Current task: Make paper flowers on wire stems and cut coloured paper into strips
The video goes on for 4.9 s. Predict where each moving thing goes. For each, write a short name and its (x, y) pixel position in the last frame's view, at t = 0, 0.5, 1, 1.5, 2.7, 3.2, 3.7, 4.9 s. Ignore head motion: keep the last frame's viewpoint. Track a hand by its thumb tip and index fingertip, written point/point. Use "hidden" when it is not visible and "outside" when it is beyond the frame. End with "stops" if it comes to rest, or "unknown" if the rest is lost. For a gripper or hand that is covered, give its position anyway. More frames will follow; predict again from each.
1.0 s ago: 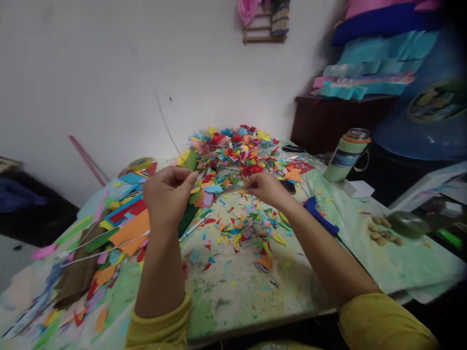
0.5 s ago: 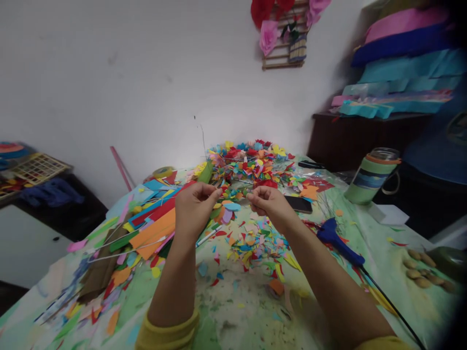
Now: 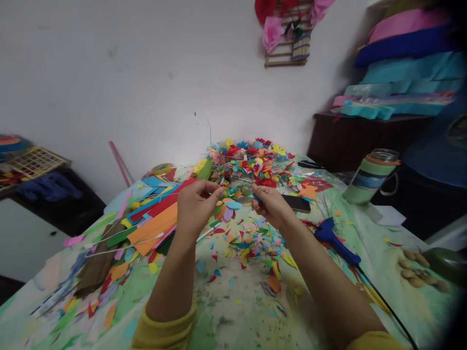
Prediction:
multicoloured paper flower on wire stem: (228, 210) (226, 209) (227, 209) (229, 213) (225, 215) (224, 214) (222, 211) (204, 190)
small blue paper piece: (255, 198) (256, 194) (250, 197) (233, 202) (231, 212) (229, 208) (226, 206) hidden
left hand: (221, 189)/(219, 192) (221, 189)/(219, 192) (221, 189)/(219, 192) (227, 192)/(224, 195) (225, 191)/(223, 194) (224, 190)/(223, 193) (221, 188)/(219, 191) (199, 174)/(196, 177)
right hand: (250, 185)/(255, 195) (250, 198)/(251, 189) (245, 192)/(251, 191) (242, 202)/(234, 199) (241, 208)/(226, 210) (240, 208)/(226, 208) (244, 212)/(227, 210) (250, 225)/(243, 249)

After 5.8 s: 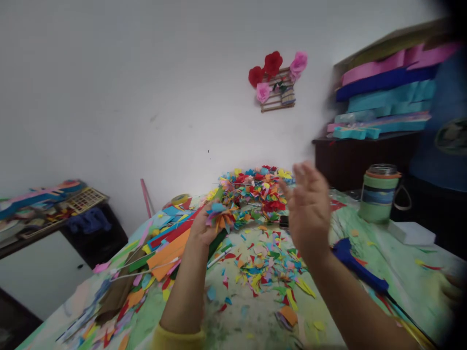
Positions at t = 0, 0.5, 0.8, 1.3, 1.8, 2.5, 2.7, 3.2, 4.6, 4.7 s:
multicoloured paper flower on wire stem: (219, 216) (204, 218) (193, 216) (234, 196) (245, 192) (246, 209) (241, 211) (211, 199) (257, 206) (258, 206)
left hand: (223, 204)/(217, 205) (200, 200)/(199, 201) (193, 203)/(193, 205) (237, 217)/(245, 216) (239, 216)/(247, 214) (245, 214)/(249, 213) (239, 213)/(242, 215) (204, 207)/(207, 210) (256, 220)/(256, 224) (255, 219)/(257, 223)
right hand: (302, 187)/(307, 162) (279, 211)/(287, 233) unknown

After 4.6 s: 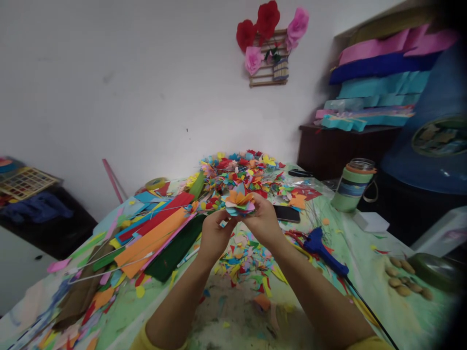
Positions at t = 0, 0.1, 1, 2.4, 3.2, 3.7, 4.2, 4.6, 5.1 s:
multicoloured paper flower on wire stem: (239, 202) (240, 203) (206, 183) (237, 194) (231, 189) (235, 190) (213, 186) (198, 189) (162, 181)
left hand: (237, 216)/(237, 221) (236, 216)/(238, 220) (221, 207)/(215, 205) (240, 218)/(236, 217) (231, 213)/(230, 213) (233, 214)/(231, 216) (220, 207)/(215, 206) (210, 204)/(205, 205) (180, 200)/(177, 203)
right hand: (231, 211)/(234, 204) (230, 211)/(235, 205) (215, 228)/(218, 236) (238, 197)/(250, 193) (237, 194)/(252, 177) (246, 188)/(253, 178) (254, 186)/(259, 201) (228, 218)/(227, 218) (273, 297)/(280, 274)

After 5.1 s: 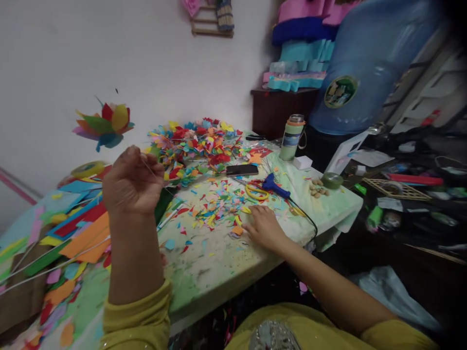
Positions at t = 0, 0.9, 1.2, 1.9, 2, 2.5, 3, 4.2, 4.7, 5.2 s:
multicoloured paper flower on wire stem: (104, 125) (50, 115) (32, 116) (54, 118) (53, 118) (29, 118) (36, 117) (25, 119) (24, 122) (11, 123)
loose coloured paper scraps: (223, 206) (212, 213) (206, 212) (208, 211) (208, 210) (201, 211) (213, 202) (218, 208) (213, 214) (207, 227)
left hand: (137, 151)/(133, 154) (108, 147)/(103, 153) (101, 150)/(91, 155) (107, 148)/(98, 154) (105, 147)/(101, 153) (91, 148)/(81, 159) (95, 148)/(89, 154) (70, 146)/(75, 152) (70, 145)/(73, 152) (67, 145)/(62, 154)
right hand: (244, 225)/(248, 210) (235, 204)/(235, 206) (224, 207)/(220, 205) (221, 217)/(220, 216) (220, 215)/(218, 212) (208, 218)/(201, 210) (226, 216)/(227, 198) (243, 211)/(239, 201) (223, 234)/(229, 210) (210, 223)/(205, 209)

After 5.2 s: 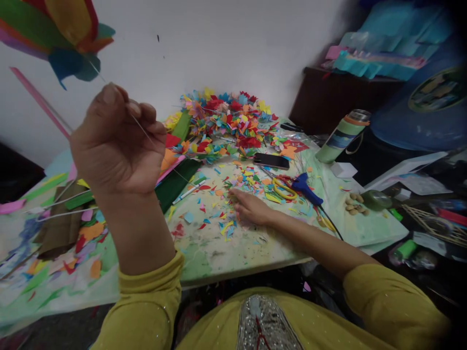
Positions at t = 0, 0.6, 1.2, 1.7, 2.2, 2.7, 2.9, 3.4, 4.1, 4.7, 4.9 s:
multicoloured paper flower on wire stem: (57, 34) (66, 36) (80, 52) (77, 43) (74, 35) (71, 26) (74, 30) (76, 37) (67, 33) (71, 34) (66, 37)
loose coloured paper scraps: (228, 212) (228, 228) (232, 256) (229, 261) (209, 280) (244, 187) (241, 180) (230, 194) (227, 204) (229, 208) (229, 209)
left hand: (118, 86)/(112, 97) (123, 87)/(115, 98) (121, 85)/(124, 95) unknown
right hand: (233, 209)/(228, 193) (221, 221)/(208, 212) (258, 221)/(251, 200) (249, 271)/(241, 229) (218, 310)/(200, 265) (219, 258)/(209, 248) (233, 205)/(237, 188) (234, 187)/(225, 184) (238, 205)/(230, 198) (238, 209)/(234, 208) (238, 209)/(238, 213)

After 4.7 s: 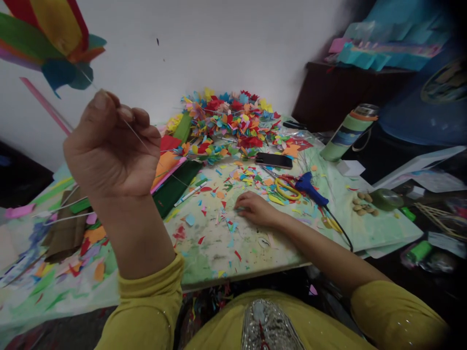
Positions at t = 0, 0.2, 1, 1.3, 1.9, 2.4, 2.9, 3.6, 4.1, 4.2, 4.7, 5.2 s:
multicoloured paper flower on wire stem: (53, 39) (48, 41) (33, 33) (28, 27) (28, 38) (31, 26) (61, 37) (88, 46) (155, 70) (184, 86) (233, 108) (270, 125)
loose coloured paper scraps: (229, 210) (229, 211) (219, 224) (221, 243) (213, 268) (223, 271) (237, 265) stops
left hand: (104, 88)/(107, 99) (102, 89)/(100, 101) (90, 90)/(92, 100) (86, 89)/(89, 99) (94, 89)/(95, 97) (104, 94)/(101, 95) (119, 98)/(118, 110) (145, 106)/(136, 114) (188, 116)/(179, 118) (207, 123)/(198, 124) (245, 142)/(238, 142) (258, 160)/(255, 160)
right hand: (239, 211)/(235, 209) (239, 211)/(240, 215) (221, 257)/(215, 226) (223, 221)/(219, 204) (203, 263)/(194, 244) (206, 225)/(199, 206) (247, 224)/(240, 210) (250, 191)/(254, 178) (255, 155)/(249, 160) (257, 139)/(249, 142) (238, 140)/(231, 139) (270, 129)/(263, 128)

